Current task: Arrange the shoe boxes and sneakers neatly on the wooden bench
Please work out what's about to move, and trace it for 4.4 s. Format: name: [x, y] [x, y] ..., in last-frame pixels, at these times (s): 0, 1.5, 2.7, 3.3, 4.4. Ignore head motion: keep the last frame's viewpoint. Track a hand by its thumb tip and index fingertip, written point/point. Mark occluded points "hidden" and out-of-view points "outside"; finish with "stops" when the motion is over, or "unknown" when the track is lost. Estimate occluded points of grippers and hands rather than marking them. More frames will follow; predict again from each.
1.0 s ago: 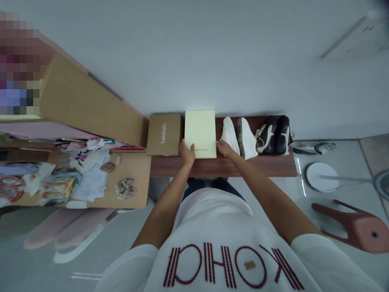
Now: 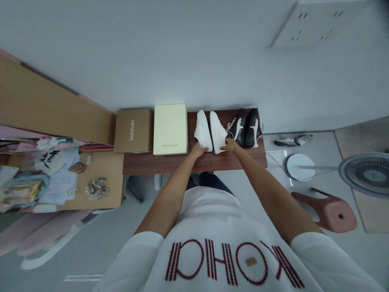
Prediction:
black sneaker with cream laces: [238, 128] [238, 128] [237, 128] [230, 129] [231, 126]
black sneaker with cream laces: [253, 128] [253, 128] [252, 128] [247, 127] [244, 125]
left hand: [209, 150]/[204, 144] [201, 145]/[202, 145] [235, 147]/[231, 142] [237, 146]/[236, 143] [239, 139]/[236, 137]
right hand: [220, 151]/[222, 146] [211, 144]/[211, 144] [248, 145]/[251, 144] [245, 144]/[246, 143] [243, 138]/[244, 136]

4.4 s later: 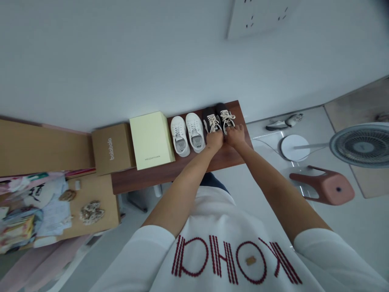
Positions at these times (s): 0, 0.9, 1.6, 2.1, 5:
black sneaker with cream laces: [212, 125] [212, 134] stops
left hand: [222, 138]/[220, 136] [175, 190]/[177, 189] [180, 149]/[185, 149] [194, 153]/[191, 146] [136, 167]/[145, 162]
right hand: [226, 135]/[228, 133] [215, 180]/[214, 179] [203, 143]/[206, 144] [233, 145]/[235, 142] [168, 152]/[173, 149]

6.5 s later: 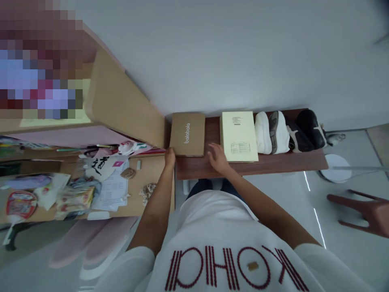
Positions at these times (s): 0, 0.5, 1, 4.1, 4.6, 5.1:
brown balabala shoe box: [188, 135] [193, 132] [208, 132] [194, 134] [187, 130] [190, 132]
left hand: [172, 147]/[172, 147] [180, 152]/[182, 147] [199, 158]/[197, 148] unknown
right hand: [211, 151]/[211, 143] [203, 149]/[206, 144] [216, 143]/[214, 141] [206, 142]/[209, 141] [198, 142]/[199, 138] [195, 145]/[199, 139]

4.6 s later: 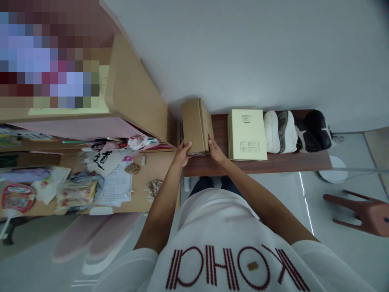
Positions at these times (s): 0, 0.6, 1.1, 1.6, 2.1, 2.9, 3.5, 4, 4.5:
brown balabala shoe box: [197, 127] [199, 128] [209, 127] [200, 129] stops
left hand: [191, 141]/[190, 136] [195, 141]/[192, 135] [195, 143]/[196, 145] [187, 145]/[182, 143] [190, 146]/[185, 143] [194, 139]/[182, 133] [241, 138]/[232, 131] [235, 139]/[234, 142] [232, 138]/[229, 138]
right hand: [208, 139]/[207, 135] [206, 141]/[208, 136] [223, 138]/[225, 129] [215, 142]/[217, 136] [210, 146]/[215, 139] [228, 139]/[232, 131] [262, 132]/[265, 128] [254, 140]/[257, 134] [259, 138]/[259, 133]

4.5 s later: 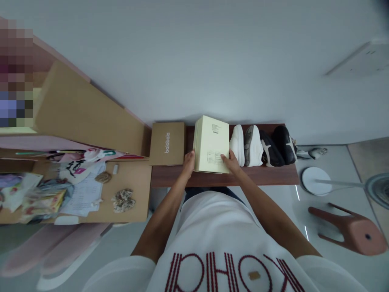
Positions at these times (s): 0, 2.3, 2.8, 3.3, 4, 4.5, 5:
pale yellow shoe box: [211, 144] [208, 142] [205, 145] [205, 143] stops
left hand: [194, 152]/[195, 151] [198, 161]/[195, 156] [195, 161]/[191, 156] [195, 159]/[191, 154] [216, 156]/[207, 147] [235, 158]/[228, 150] [236, 156]/[235, 158]
right hand: [221, 153]/[225, 147] [220, 154]/[220, 147] [215, 156]/[214, 153] [215, 153]/[214, 149] [236, 147]/[237, 142] [257, 152]/[256, 150] [252, 159]/[251, 159]

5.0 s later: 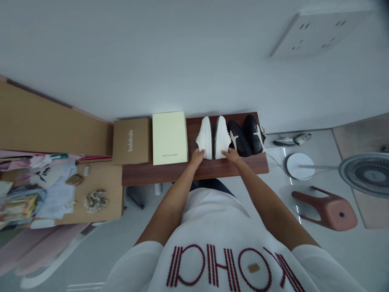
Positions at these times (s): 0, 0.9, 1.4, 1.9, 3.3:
black sneaker with cream laces: [239, 139] [239, 139] [239, 139] [237, 139] [239, 131]
left hand: [204, 151]/[204, 152] [204, 147]/[206, 147] [209, 145]/[207, 141] [242, 159]/[239, 157] [246, 145]/[246, 147]
right hand: [221, 153]/[222, 153] [213, 149]/[213, 150] [218, 142]/[217, 144] [258, 146]/[258, 150] [253, 143]/[252, 142]

